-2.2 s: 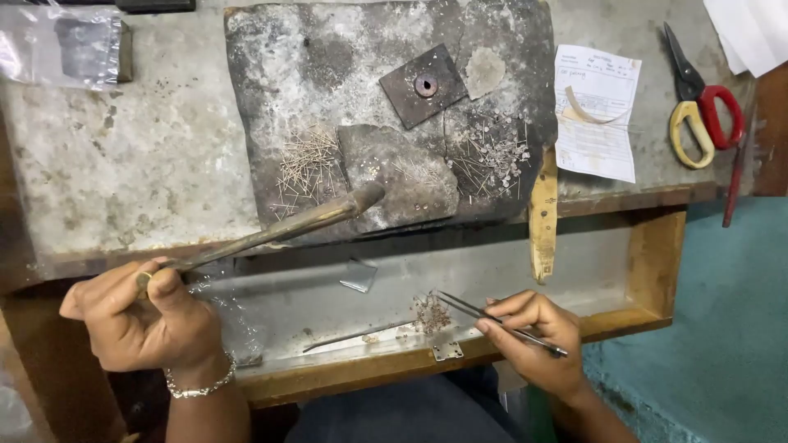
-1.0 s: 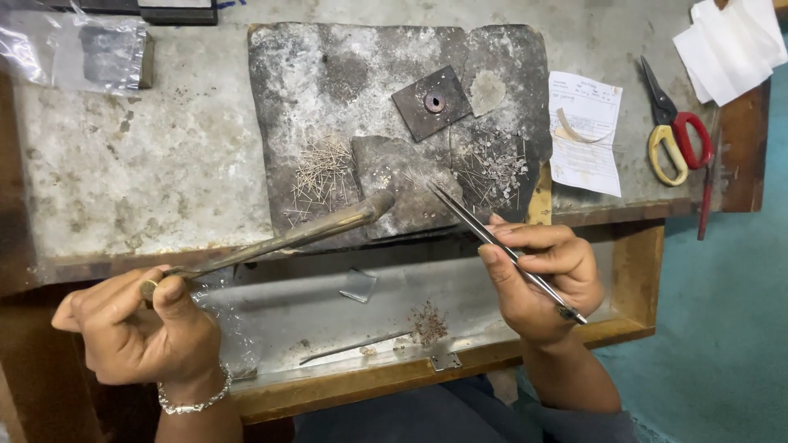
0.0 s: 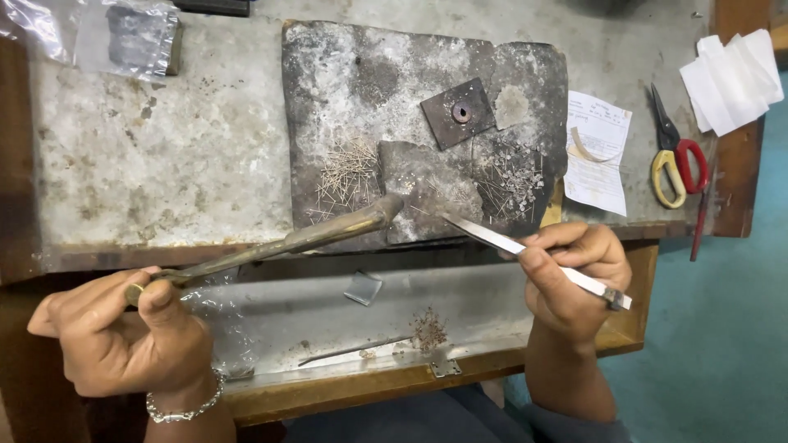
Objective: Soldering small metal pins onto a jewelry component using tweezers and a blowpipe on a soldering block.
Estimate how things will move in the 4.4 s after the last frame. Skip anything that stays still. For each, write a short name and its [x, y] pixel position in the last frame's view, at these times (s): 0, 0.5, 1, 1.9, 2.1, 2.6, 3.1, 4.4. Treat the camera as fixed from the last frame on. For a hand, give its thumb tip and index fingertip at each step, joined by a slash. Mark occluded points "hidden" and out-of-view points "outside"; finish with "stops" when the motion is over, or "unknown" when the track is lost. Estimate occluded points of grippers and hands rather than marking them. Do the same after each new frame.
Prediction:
brass blowpipe torch: [266, 251] [262, 245] [264, 240] [284, 241] [280, 241] [290, 233] [319, 241] [329, 257]
steel tweezers: [536, 258] [519, 248] [521, 245] [523, 267] [509, 275] [522, 278] [530, 249] [525, 250]
left hand: [154, 276]/[140, 289] [148, 266]/[138, 282] [152, 265]/[143, 281] [183, 262]/[167, 272] [179, 264]/[161, 274] [199, 259]/[184, 271] [230, 260]/[214, 268] [238, 269]/[216, 268]
right hand: [528, 251]/[557, 261] [510, 237]/[540, 256] [506, 245]/[542, 249] [496, 278]/[528, 270] [478, 286]/[516, 281] [503, 289]/[538, 290] [531, 258]/[553, 262] [529, 262]/[550, 255]

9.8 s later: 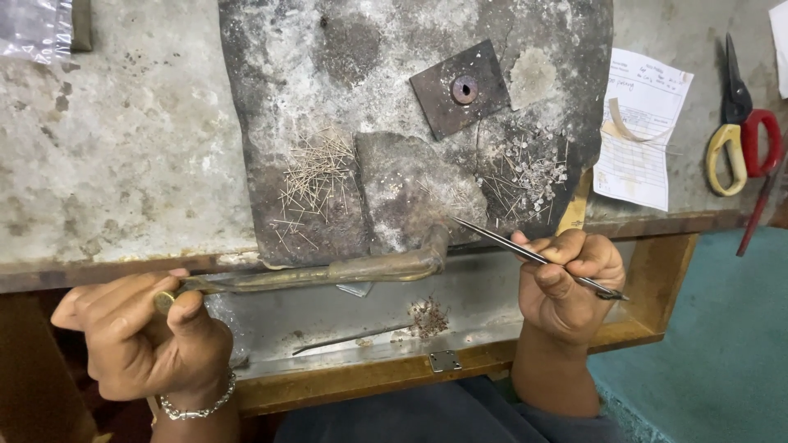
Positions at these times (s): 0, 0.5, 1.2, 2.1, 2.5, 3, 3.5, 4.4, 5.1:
brass blowpipe torch: [302, 277] [301, 277] [271, 268] [253, 262] [257, 270] [258, 269] [252, 267] [265, 258] [307, 265]
steel tweezers: [542, 260] [540, 259] [546, 266] [555, 348] [534, 285] [517, 293] [516, 298] [498, 302] [549, 274]
left hand: [187, 299]/[168, 292] [189, 298]/[166, 292] [146, 299]/[137, 300] [119, 315]/[113, 312] [130, 318]/[117, 311] [128, 312]/[114, 307] [120, 310]/[108, 310] [142, 294]/[138, 296] [179, 277]/[193, 286]
right hand: [545, 275]/[572, 267] [547, 274]/[571, 268] [559, 278]/[582, 275] [533, 364]/[579, 371] [508, 293]/[553, 304] [492, 296]/[536, 317] [493, 296]/[536, 323] [470, 301]/[509, 328] [543, 283]/[576, 289]

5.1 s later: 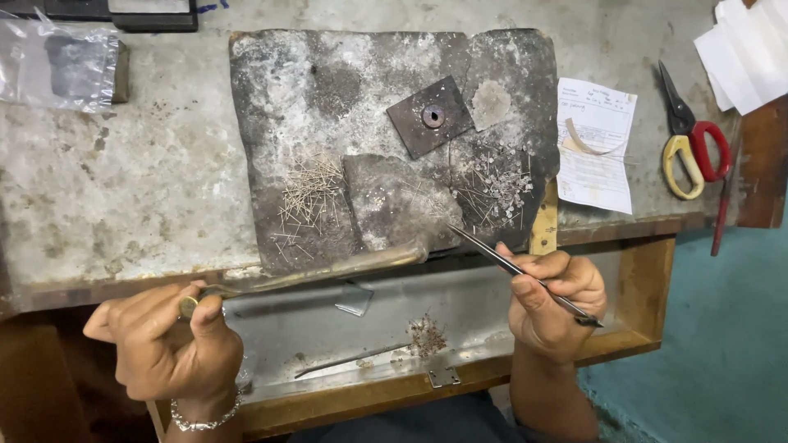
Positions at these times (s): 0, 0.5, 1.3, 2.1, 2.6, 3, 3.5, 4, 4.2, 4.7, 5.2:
brass blowpipe torch: [304, 276] [310, 281] [307, 266] [310, 278] [310, 279] [310, 279] [310, 279] [309, 279] [309, 279] [292, 278] [275, 271]
steel tweezers: [526, 276] [516, 274] [514, 273] [510, 274] [509, 275] [509, 276] [510, 276] [508, 275] [509, 275] [509, 275] [518, 303]
left hand: [192, 285]/[203, 296] [208, 301]/[194, 297] [213, 287]/[209, 298] [214, 296]/[198, 295] [214, 296]/[198, 297] [216, 297]/[197, 296] [216, 294]/[197, 296] [214, 295]/[196, 295] [214, 294]/[196, 296] [187, 297]/[176, 302] [177, 300]/[163, 301]
right hand: [521, 285]/[550, 287] [518, 285]/[543, 286] [523, 286]/[547, 287] [513, 285]/[539, 291] [513, 286]/[537, 291] [514, 284]/[538, 291] [514, 286]/[537, 291] [514, 286]/[538, 289] [513, 285]/[538, 290] [513, 285]/[538, 290] [530, 313]/[553, 318]

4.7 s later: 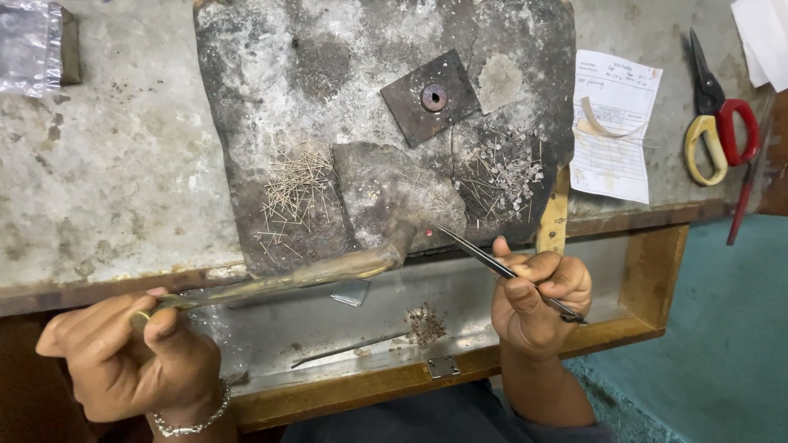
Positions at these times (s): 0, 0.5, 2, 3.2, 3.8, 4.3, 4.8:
brass blowpipe torch: [276, 282] [257, 276] [246, 278] [229, 274] [193, 247] [184, 253] [214, 267]
steel tweezers: [511, 274] [521, 306] [541, 323] [549, 272] [566, 288] stops
left hand: [156, 312]/[148, 312] [144, 316]/[133, 313] [127, 336]/[119, 333] [102, 326]/[97, 331] [50, 334]/[63, 319] [46, 335]/[66, 329] [94, 324]/[99, 324]
right hand: [516, 285]/[542, 291] [533, 318]/[559, 324] [543, 328]/[577, 332] [549, 266]/[583, 267] [576, 288]/[592, 295] [574, 283]/[590, 291] [556, 291]/[586, 293]

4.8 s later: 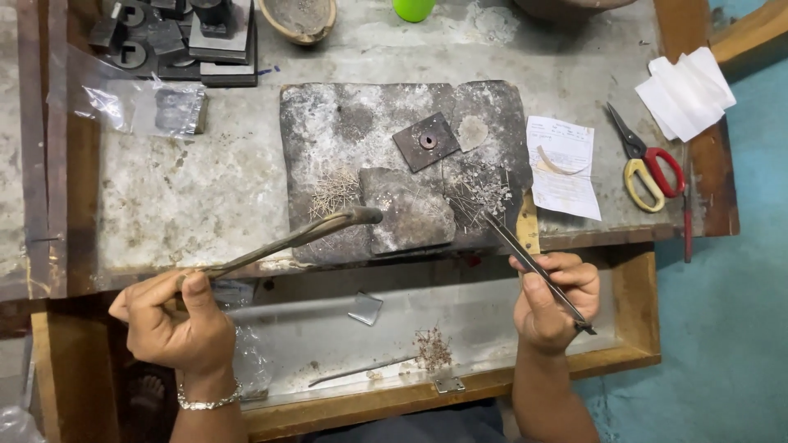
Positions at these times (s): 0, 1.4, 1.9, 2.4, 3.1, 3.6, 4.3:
steel tweezers: [539, 272] [522, 263] [518, 276] [518, 274] [512, 274] [511, 272] [507, 278]
right hand: [533, 278]/[556, 278] [521, 274]/[545, 272] [510, 284]/[535, 282] [511, 282]/[535, 281] [499, 283]/[527, 282] [497, 281]/[525, 281] [496, 286]/[521, 288]

